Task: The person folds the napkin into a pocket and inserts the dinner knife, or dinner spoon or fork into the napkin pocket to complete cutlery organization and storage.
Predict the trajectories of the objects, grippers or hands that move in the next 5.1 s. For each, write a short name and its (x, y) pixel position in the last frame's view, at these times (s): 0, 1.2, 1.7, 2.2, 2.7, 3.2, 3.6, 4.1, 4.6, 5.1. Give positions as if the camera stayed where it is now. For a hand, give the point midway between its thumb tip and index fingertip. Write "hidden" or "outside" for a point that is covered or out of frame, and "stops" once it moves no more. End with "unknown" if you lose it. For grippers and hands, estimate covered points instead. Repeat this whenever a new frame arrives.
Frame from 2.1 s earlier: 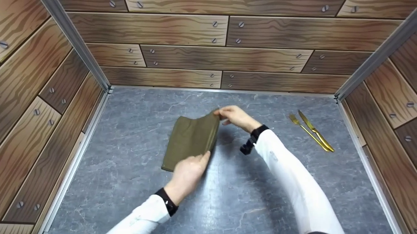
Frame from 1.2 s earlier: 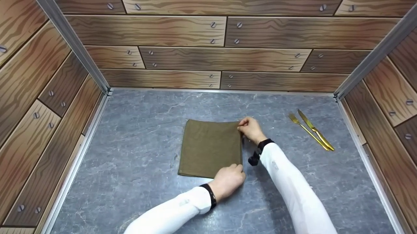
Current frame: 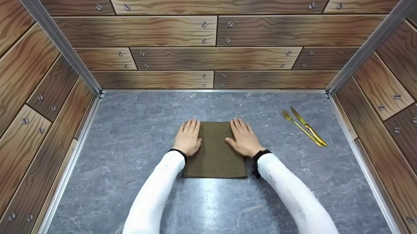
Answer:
left hand: (207, 133) (207, 135) (208, 152) (208, 152) unknown
right hand: (235, 132) (235, 136) (231, 155) stops

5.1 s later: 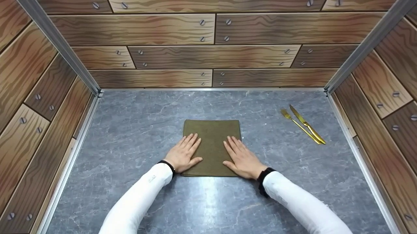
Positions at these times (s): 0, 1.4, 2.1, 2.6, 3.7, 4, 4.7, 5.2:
olive green cloth napkin: (212, 148) (213, 148) (215, 147) (214, 145) (214, 144) (214, 143) (213, 140) (214, 139)
right hand: (230, 154) (237, 177) (247, 155) (241, 135) (239, 167) (239, 169) (245, 160) (245, 161)

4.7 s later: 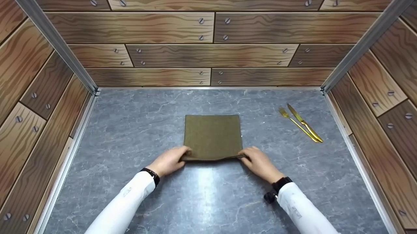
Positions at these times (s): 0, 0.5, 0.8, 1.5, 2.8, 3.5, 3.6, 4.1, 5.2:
left hand: (195, 159) (196, 155) (195, 147) (192, 139) (193, 136) (213, 140) stops
right hand: (244, 158) (244, 159) (244, 149) (245, 141) (243, 139) stops

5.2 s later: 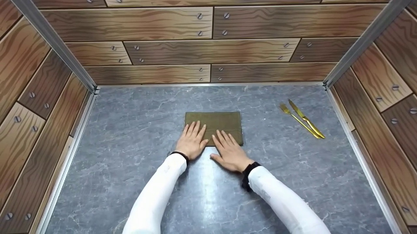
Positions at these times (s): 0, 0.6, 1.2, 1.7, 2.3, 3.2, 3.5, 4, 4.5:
olive green cloth napkin: hidden (213, 129) (213, 129) (213, 132) (213, 133) (213, 133) (214, 134) (215, 134) (216, 138)

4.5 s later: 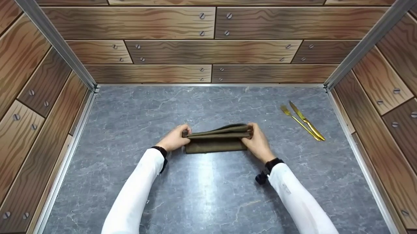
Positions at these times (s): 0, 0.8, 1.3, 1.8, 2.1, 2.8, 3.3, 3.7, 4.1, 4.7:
left hand: (196, 141) (199, 147) (208, 143) (218, 146) (217, 145) (218, 147) (218, 148) (222, 154) unknown
right hand: (248, 135) (246, 147) (245, 148) (245, 147) (245, 148) (232, 146) unknown

